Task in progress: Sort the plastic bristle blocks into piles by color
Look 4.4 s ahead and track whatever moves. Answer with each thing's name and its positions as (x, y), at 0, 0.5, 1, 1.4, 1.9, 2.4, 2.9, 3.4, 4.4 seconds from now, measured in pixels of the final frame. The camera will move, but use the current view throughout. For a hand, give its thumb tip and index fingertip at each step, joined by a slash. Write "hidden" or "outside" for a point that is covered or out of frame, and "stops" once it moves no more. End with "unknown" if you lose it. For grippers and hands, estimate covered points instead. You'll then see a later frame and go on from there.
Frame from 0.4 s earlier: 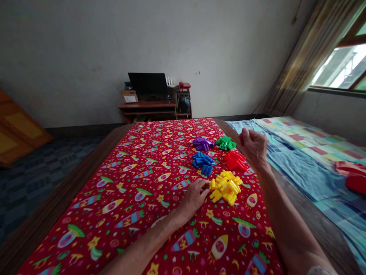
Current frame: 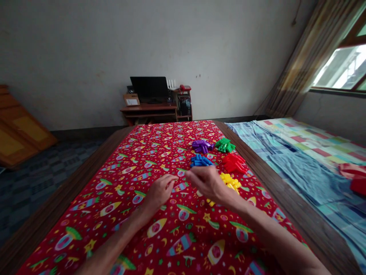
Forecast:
left hand: (173, 181)/(179, 180) (145, 180)/(149, 180) stops
right hand: (188, 175)/(197, 187) (170, 214)/(173, 212) (171, 213)/(172, 211) (173, 207)/(177, 208) (173, 207)/(177, 207) (173, 207)/(176, 208) (173, 208)/(176, 208) (173, 209)/(176, 210) (254, 146)/(239, 146)

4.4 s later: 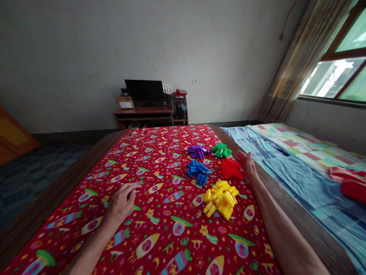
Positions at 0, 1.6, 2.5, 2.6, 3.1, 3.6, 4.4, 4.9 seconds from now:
heap of colorful plastic blocks: (214, 172) (199, 179) (174, 199) (173, 201) (159, 191) (135, 195) (121, 194) (110, 207)
left hand: (135, 190)/(140, 188) (135, 189)/(141, 189) (130, 186)/(131, 177) (134, 187)/(136, 175) (188, 230)/(194, 203) (173, 266)/(182, 230) (112, 204)/(116, 191) (77, 192)/(91, 179)
right hand: (250, 152)/(236, 151) (206, 138)/(205, 147) (181, 151)/(173, 154) (204, 167)/(195, 163) (183, 217)/(183, 184) (178, 168)/(178, 162) (163, 141)/(162, 143) (114, 170)/(111, 179)

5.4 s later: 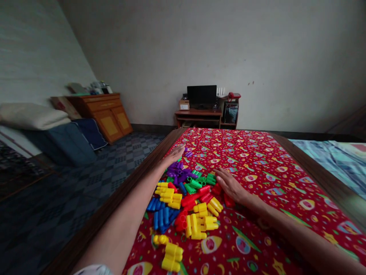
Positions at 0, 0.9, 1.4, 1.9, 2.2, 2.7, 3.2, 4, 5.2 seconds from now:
heap of colorful plastic blocks: (184, 199) (170, 210) (169, 220) (167, 206) (170, 208) (170, 206) (174, 211) (190, 222) (193, 220)
left hand: (185, 150)/(183, 146) (149, 164)/(155, 160) (171, 183)/(180, 174) (178, 230)/(183, 206) (167, 198)/(168, 181) (151, 187)/(158, 177) (155, 170)/(162, 166) (169, 262)/(176, 220) (158, 201)/(162, 186)
right hand: (217, 177)/(211, 170) (202, 249)/(194, 202) (183, 191)/(182, 172) (183, 227)/(177, 197) (178, 187)/(174, 168) (176, 168)/(175, 174) (205, 176)/(199, 175) (200, 170)/(196, 168) (257, 206)/(246, 198)

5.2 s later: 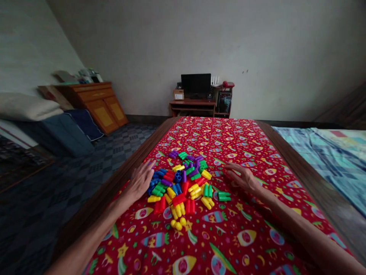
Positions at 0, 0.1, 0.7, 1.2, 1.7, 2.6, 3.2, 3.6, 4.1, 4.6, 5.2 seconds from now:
heap of colorful plastic blocks: (182, 186) (182, 186) (197, 188) (202, 183) (204, 173) (209, 169) (216, 170) (211, 171) (212, 173) (213, 174) (208, 172)
left hand: (154, 171)/(157, 162) (155, 172)/(158, 165) (182, 178)/(188, 165) (201, 219)/(206, 194) (182, 164)/(184, 154) (199, 154)/(200, 148) (211, 167)/(215, 154) (200, 141)/(204, 141) (187, 153)/(190, 149) (215, 191)/(222, 177) (194, 156)/(199, 151)
right hand: (228, 171)/(223, 168) (234, 167)/(229, 165) (234, 169)/(228, 167) (234, 169)/(228, 167) (227, 186)/(220, 171) (229, 173)/(224, 164) (244, 159)/(236, 154) (227, 145)/(222, 149) (245, 172)/(239, 163) (234, 159)/(232, 151) (236, 150)/(234, 145)

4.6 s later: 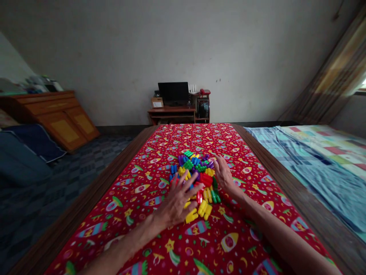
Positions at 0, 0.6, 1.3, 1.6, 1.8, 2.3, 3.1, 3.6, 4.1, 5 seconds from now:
purple plastic block: hidden (218, 149) (240, 146) stops
purple plastic block: hidden (209, 158) (209, 158) (209, 158) (209, 158) (218, 151) (242, 145) stops
small purple plastic block: hidden hidden hidden hidden hidden (203, 164) (203, 164) (226, 149) (234, 145) (234, 145)
left hand: (196, 201)/(202, 184) (173, 167)/(178, 160) (167, 167)/(171, 166) stops
right hand: (213, 164)/(211, 156) (215, 154)/(213, 150) (241, 143)/(240, 148) (244, 143)/(245, 142) (227, 146)/(224, 145) (218, 156)/(216, 157) (209, 156)/(207, 157) (224, 148)/(222, 147) (243, 144)/(241, 142) (213, 163)/(209, 165)

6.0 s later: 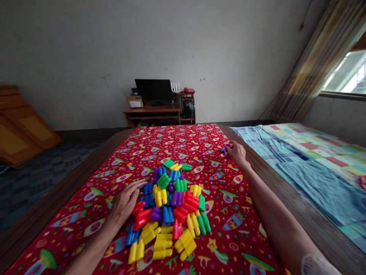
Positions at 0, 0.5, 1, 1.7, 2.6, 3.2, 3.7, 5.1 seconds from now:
purple plastic block: hidden hidden hidden (186, 177) (223, 151) (227, 155) stops
purple plastic block: hidden hidden hidden hidden (174, 174) (174, 174) (188, 152) (227, 151)
right hand: (227, 147)/(228, 144) (200, 159)/(196, 156) (186, 184)/(182, 180) (188, 170)/(188, 170) (224, 154)/(222, 153) (189, 162)/(185, 163) (191, 156)/(189, 155) unknown

